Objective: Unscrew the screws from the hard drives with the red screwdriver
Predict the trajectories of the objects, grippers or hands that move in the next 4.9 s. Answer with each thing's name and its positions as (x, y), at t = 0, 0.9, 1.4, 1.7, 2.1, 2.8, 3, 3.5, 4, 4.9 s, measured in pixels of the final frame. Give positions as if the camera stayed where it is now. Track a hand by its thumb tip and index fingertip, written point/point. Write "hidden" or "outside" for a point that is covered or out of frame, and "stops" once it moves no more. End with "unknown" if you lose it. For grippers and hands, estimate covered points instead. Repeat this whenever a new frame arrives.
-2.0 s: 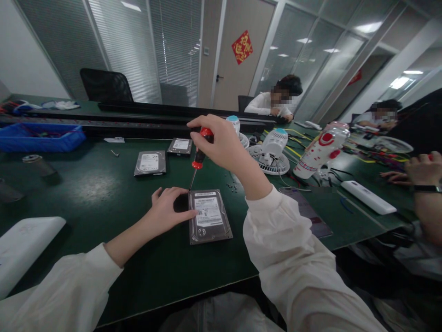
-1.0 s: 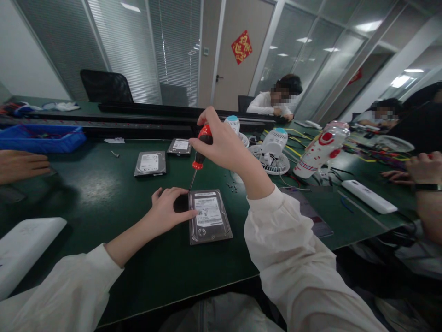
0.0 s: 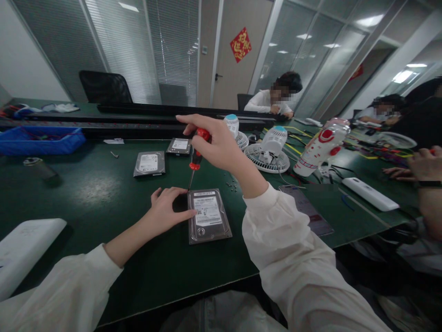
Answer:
right hand: (192, 135)/(173, 123) (195, 144)/(182, 122) (197, 143)/(193, 133) (193, 138)/(189, 134) (187, 137)/(185, 135) (193, 142)/(180, 126) (187, 139)/(183, 131) (188, 139)/(187, 129) (182, 135)/(189, 136) (181, 136)/(192, 135)

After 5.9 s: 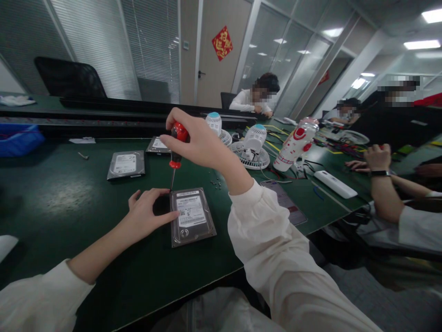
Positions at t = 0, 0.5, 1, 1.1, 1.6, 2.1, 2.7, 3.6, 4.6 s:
red and black screwdriver: (175, 159) (181, 153) (226, 183) (228, 197) (228, 212) stops
left hand: (177, 209)/(169, 193) (177, 210)/(169, 194) (170, 198)/(172, 193) (167, 194)/(171, 193) (172, 189)/(169, 192) (171, 188)/(171, 193) (209, 174)/(207, 178) (177, 177)/(175, 177) (183, 219)/(188, 206)
right hand: (164, 138)/(170, 133) (182, 133)/(179, 128) (227, 188)/(229, 184) (229, 205)/(232, 203) (231, 225)/(231, 224) (231, 229)/(229, 226) (232, 229)/(230, 225) (225, 236)/(227, 225) (205, 228)/(209, 200)

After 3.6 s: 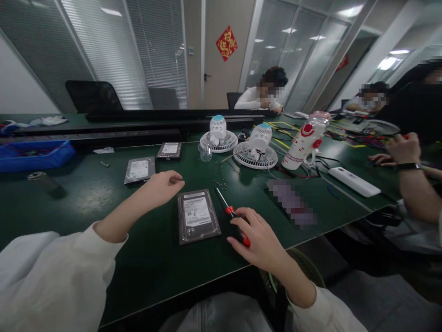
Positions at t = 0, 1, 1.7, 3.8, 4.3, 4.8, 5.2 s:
gray hard drive with white label: (198, 216) (201, 216) (304, 220) hidden (333, 200) (327, 198) (327, 198)
dark hard drive with rounded white label: (140, 170) (140, 170) (140, 170) (141, 169) (151, 185) (162, 203) (189, 219)
left hand: (184, 181)/(183, 180) (188, 219)/(193, 207) (158, 206)/(152, 184) (159, 176)/(123, 165) unknown
right hand: (230, 236)/(231, 225) (209, 227)/(214, 202) (324, 228)/(324, 213) unknown

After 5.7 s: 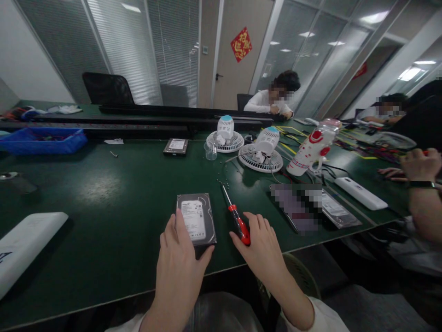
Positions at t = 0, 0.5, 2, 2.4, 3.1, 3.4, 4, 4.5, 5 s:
red and black screwdriver: (235, 214) (243, 207) (237, 148) (230, 160) (223, 163) (223, 163) (212, 160) (213, 163) (219, 160)
left hand: (203, 240)/(178, 207) (198, 238)/(181, 206) (180, 177)/(184, 185) (192, 193)/(195, 190) (195, 199)/(197, 190) stops
right hand: (233, 230)/(241, 217) (244, 217)/(250, 210) (245, 131)/(255, 121) (233, 145)/(241, 122) (224, 151)/(231, 129) (225, 151)/(231, 129) (204, 139)/(210, 136) (210, 143)/(206, 134) (221, 152)/(213, 137)

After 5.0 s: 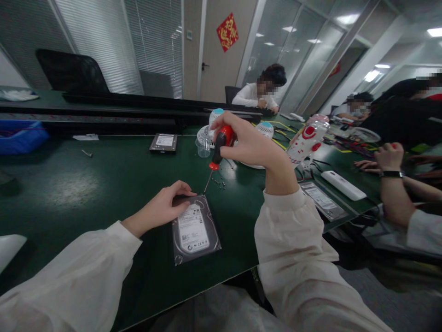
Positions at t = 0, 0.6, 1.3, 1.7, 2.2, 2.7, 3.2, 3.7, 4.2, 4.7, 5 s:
right hand: (220, 150)/(210, 133) (214, 144)/(202, 123) (196, 136)/(200, 132) (203, 135)/(196, 130) (199, 134)/(205, 130) (207, 132)/(205, 135) (213, 142)/(203, 124) (203, 140)/(204, 135) (211, 141)/(202, 131) (211, 146)/(201, 127) (199, 140)/(206, 132)

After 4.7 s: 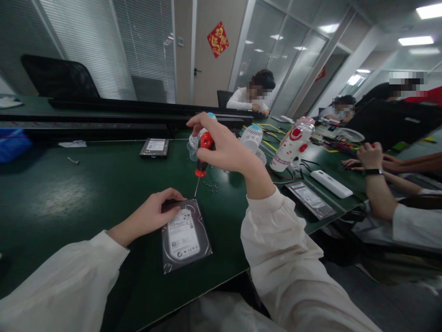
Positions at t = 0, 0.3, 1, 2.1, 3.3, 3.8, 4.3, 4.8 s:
right hand: (199, 150)/(187, 131) (186, 144)/(193, 137) (200, 144)/(180, 129) (199, 154)/(189, 134) (198, 149)/(193, 133) (186, 147)/(192, 148) (189, 149)/(193, 145) (194, 145)/(196, 145)

